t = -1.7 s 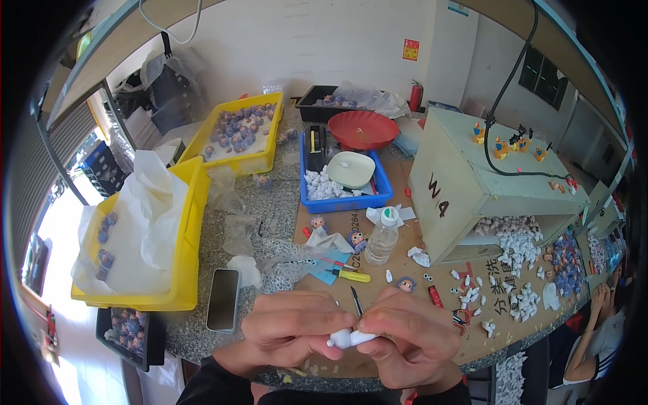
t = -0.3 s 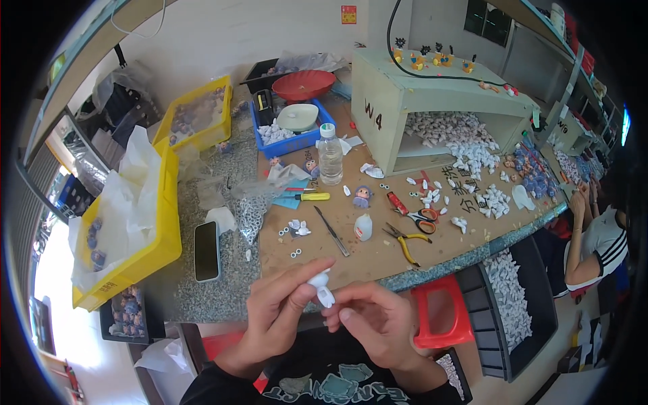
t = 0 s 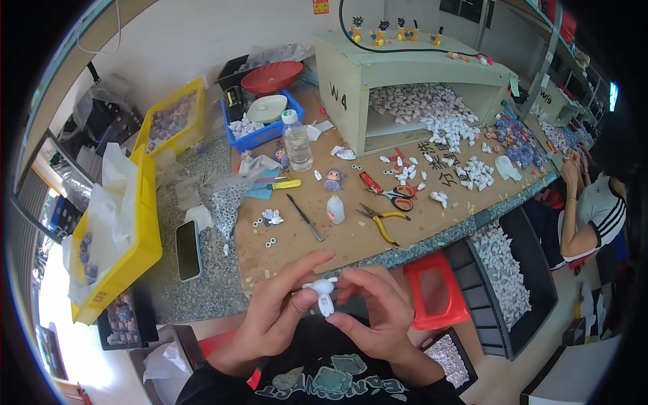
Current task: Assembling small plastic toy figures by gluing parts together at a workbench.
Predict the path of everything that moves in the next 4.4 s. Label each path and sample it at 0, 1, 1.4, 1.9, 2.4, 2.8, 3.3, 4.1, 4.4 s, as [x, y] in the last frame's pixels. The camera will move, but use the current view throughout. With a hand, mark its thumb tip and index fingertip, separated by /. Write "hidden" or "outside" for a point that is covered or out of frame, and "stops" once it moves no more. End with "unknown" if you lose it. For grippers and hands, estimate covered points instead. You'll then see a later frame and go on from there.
small white dog figure: [323, 295] [462, 306] [515, 283] hidden hidden hidden hidden hidden hidden
small white dog figure: hidden hidden hidden hidden hidden hidden [403, 186] [313, 318] [300, 321]
left hand: [315, 290]/[323, 250] [463, 314]/[466, 292] [431, 314]/[435, 302] [360, 325]/[362, 318] [349, 322]/[351, 317] [320, 325]/[326, 322] [332, 322]/[347, 305] [316, 328]/[314, 300] [305, 327]/[305, 300]
right hand: [332, 316]/[347, 274] [480, 304]/[465, 287] [522, 280]/[512, 271] [533, 261]/[533, 261] [430, 148]/[427, 134] [354, 102]/[351, 96] [407, 185]/[406, 171] [325, 312]/[323, 307] [315, 333]/[310, 311]

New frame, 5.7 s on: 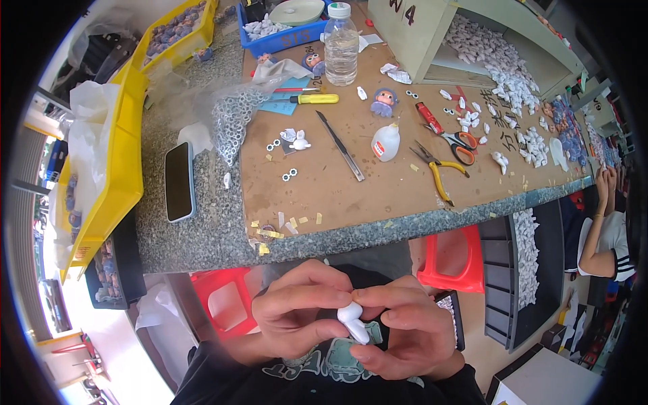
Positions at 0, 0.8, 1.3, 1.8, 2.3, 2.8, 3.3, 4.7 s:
small white dog figure: [353, 321] [364, 313] [353, 312] [362, 315] [311, 233] [294, 209] [308, 212] [305, 222]
slim metal craft knife: [340, 146] [340, 146] [340, 146] [340, 146] [340, 146] [338, 167] [359, 234] [328, 244]
left hand: [348, 335]/[349, 294] [354, 323]/[336, 295] [346, 323]/[331, 290] [351, 326]/[338, 289] [310, 244]/[313, 217] [296, 218]/[295, 199] [302, 222]/[299, 206] [300, 230]/[293, 222]
right hand: [347, 346]/[387, 307] [352, 338]/[397, 309] [360, 334]/[367, 321] [359, 333]/[380, 319] [345, 229]/[347, 216] [352, 186]/[350, 157] [363, 255]/[366, 227] [340, 267]/[332, 237]

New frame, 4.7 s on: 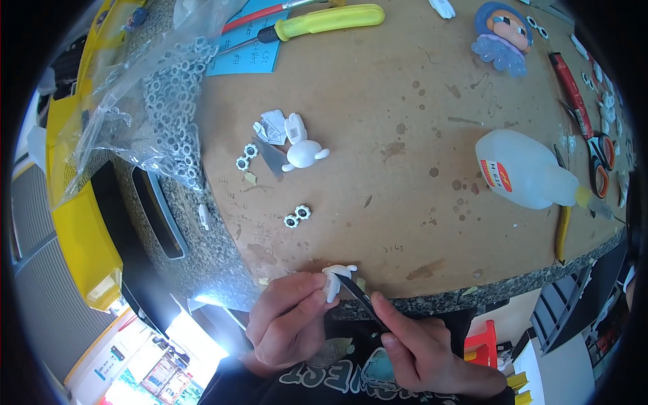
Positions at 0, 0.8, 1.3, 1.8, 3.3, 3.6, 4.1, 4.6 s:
slim metal craft knife: [373, 310] [374, 306] [393, 308] [373, 306] stops
right hand: [387, 337]/[379, 297] [396, 334]/[383, 299] [407, 336]/[394, 294] [395, 335]/[385, 298] [392, 335]/[381, 301] [391, 334]/[381, 300] [399, 338]/[386, 298] [400, 339]/[385, 300]

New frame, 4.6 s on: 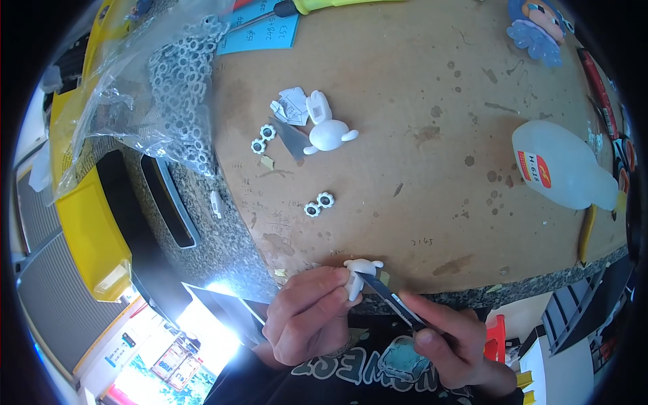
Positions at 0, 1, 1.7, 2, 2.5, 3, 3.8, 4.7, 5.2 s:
right hand: [421, 336]/[408, 295] [425, 336]/[415, 294] [420, 332]/[413, 298] [418, 333]/[405, 300] [425, 332]/[399, 304] [419, 331]/[404, 300] [421, 334]/[409, 297] [430, 330]/[417, 293] [432, 327]/[419, 290]

